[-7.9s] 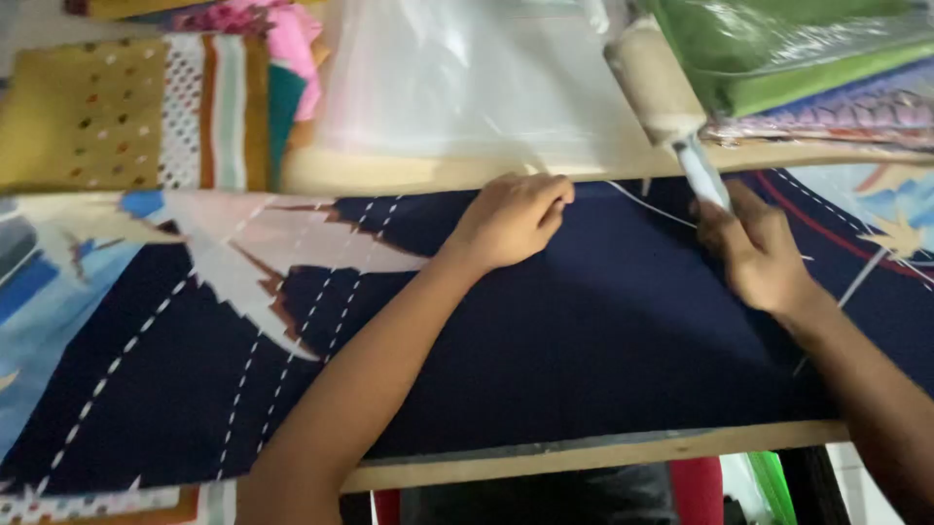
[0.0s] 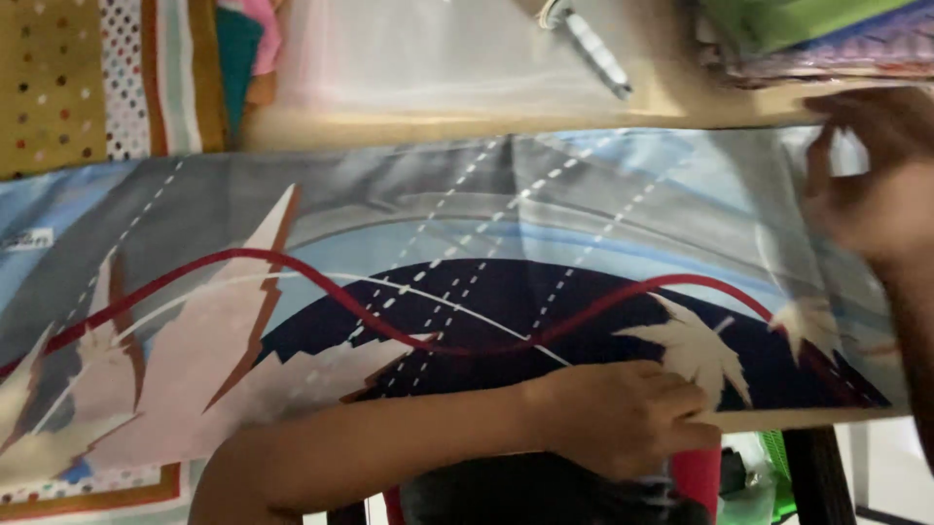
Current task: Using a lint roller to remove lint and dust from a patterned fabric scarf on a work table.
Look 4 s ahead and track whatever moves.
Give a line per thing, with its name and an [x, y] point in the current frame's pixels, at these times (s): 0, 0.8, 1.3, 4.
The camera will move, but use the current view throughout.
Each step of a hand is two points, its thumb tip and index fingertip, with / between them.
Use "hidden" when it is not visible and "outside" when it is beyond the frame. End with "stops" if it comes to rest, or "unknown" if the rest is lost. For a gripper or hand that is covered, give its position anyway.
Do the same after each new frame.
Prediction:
lint roller with white handle: [562, 17] [554, 294] [569, 262] [617, 289]
left hand: [678, 451]/[699, 439] [687, 443]/[724, 428] [685, 448]/[737, 429] [688, 442]/[734, 432]
right hand: [829, 133]/[809, 106] [616, 277]/[627, 264] [635, 211]/[663, 225] [679, 267]/[687, 272]

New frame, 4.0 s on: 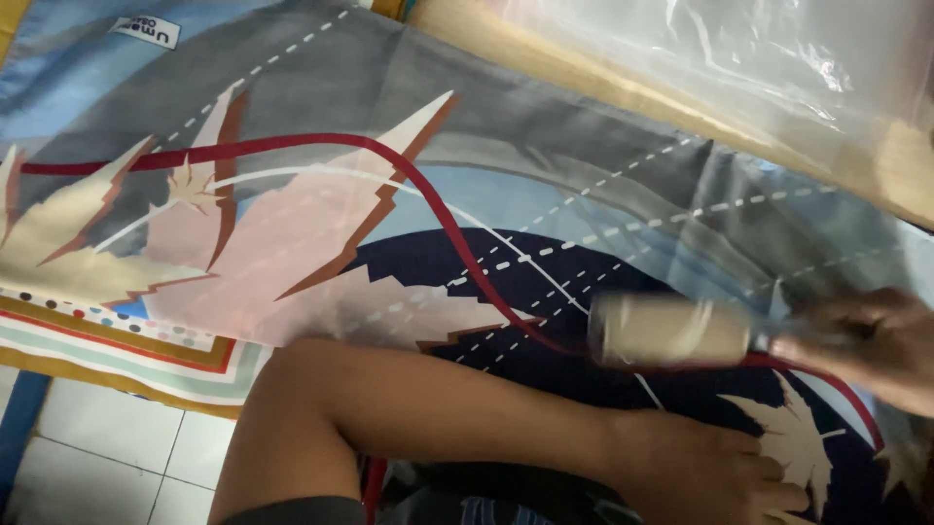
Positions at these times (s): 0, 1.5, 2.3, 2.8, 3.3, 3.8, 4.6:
lint roller with white handle: [700, 332] [640, 309] [750, 204] [681, 309] [725, 233] [755, 201] [833, 183]
left hand: [739, 521]/outside [742, 517]/outside outside [763, 520]/[778, 524] [745, 519]/outside [749, 518]/[764, 522] outside/[771, 521]
right hand: [778, 340]/[780, 347] [722, 302]/[771, 305] [807, 264]/[811, 256] [840, 265]/[825, 300] [863, 232]/[840, 278] [895, 208]/[883, 250] outside

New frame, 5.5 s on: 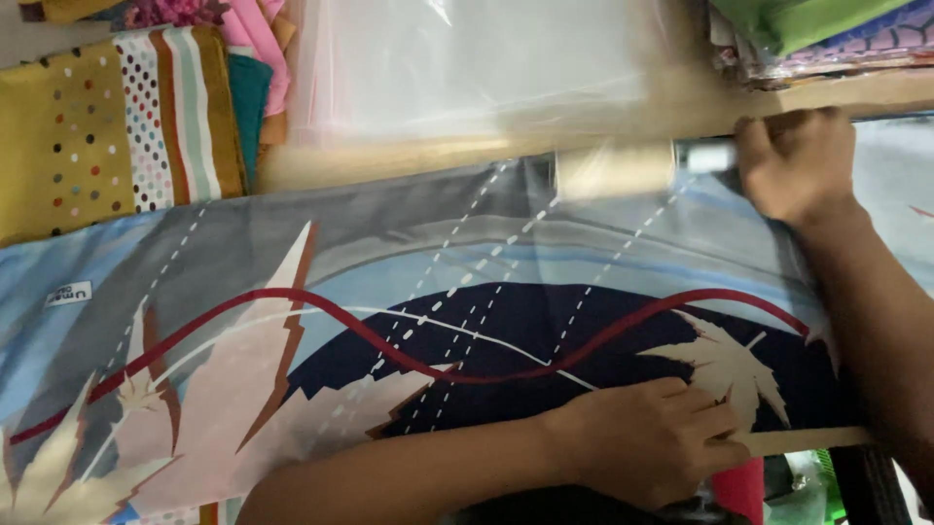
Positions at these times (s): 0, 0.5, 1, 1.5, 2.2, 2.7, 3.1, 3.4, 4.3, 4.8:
lint roller with white handle: [639, 168] [683, 271] [681, 212] [693, 263] [675, 209] [683, 251] [667, 281] [670, 302] [680, 291] [633, 178]
right hand: [747, 124]/[767, 177] [748, 159]/[762, 191] [782, 150]/[796, 180] [756, 173]/[770, 204] [769, 144]/[761, 167] [753, 160]/[760, 197] [730, 164]/[736, 196] [722, 173]/[725, 193] [754, 163]/[776, 205] [752, 139]/[777, 188]

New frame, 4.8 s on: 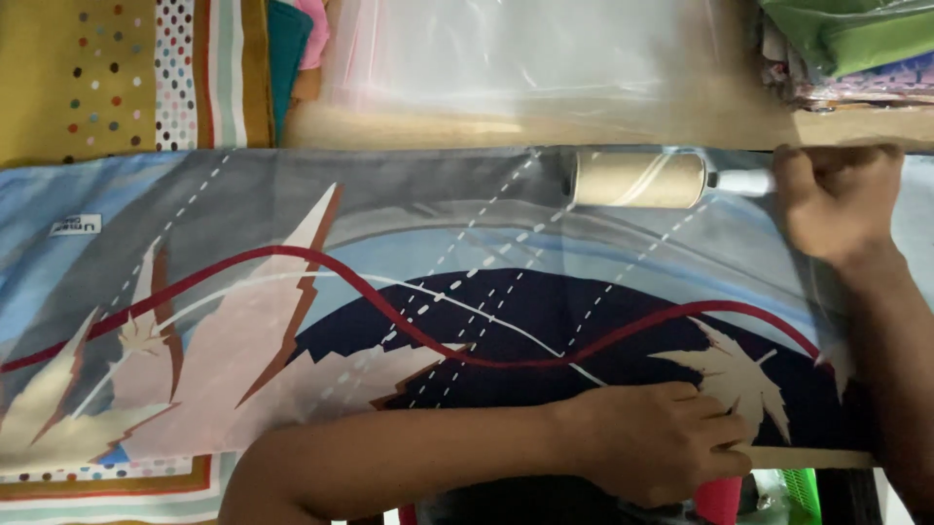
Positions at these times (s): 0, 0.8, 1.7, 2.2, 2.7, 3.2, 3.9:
lint roller with white handle: [664, 179] [635, 234] [649, 349] [658, 388] [641, 303] [640, 371] [646, 421]
left hand: [705, 468]/[727, 464] [714, 481]/[736, 480] [591, 197]/[591, 202] [588, 195]/[589, 202] [598, 187]/[594, 138] [590, 194]/[558, 223] [596, 190]/[570, 203]
right hand: [792, 154]/[810, 206] [755, 161]/[768, 223] [753, 272]/[776, 305] [763, 290]/[768, 311] [762, 259]/[773, 304] [735, 265]/[765, 316] [719, 290]/[725, 322]

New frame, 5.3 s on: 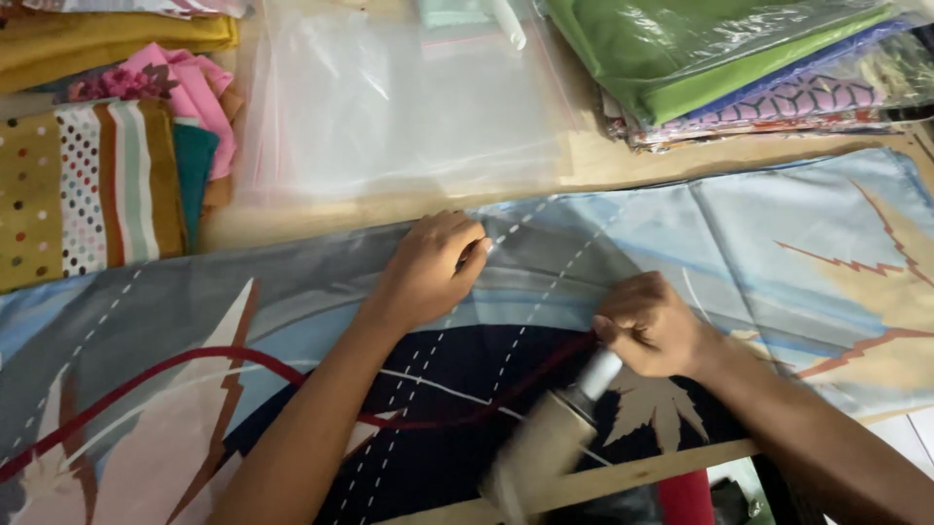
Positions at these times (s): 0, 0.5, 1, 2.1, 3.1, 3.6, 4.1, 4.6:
lint roller with white handle: [553, 435] [554, 408] [538, 413] [587, 436] [545, 417] [560, 408] [526, 396] [578, 435]
right hand: [589, 310]/[629, 344] [607, 293]/[634, 331] [599, 302]/[638, 334] [605, 308]/[630, 343] [603, 305]/[629, 331] [616, 298]/[633, 327] [592, 299]/[634, 336] [595, 306]/[635, 339]

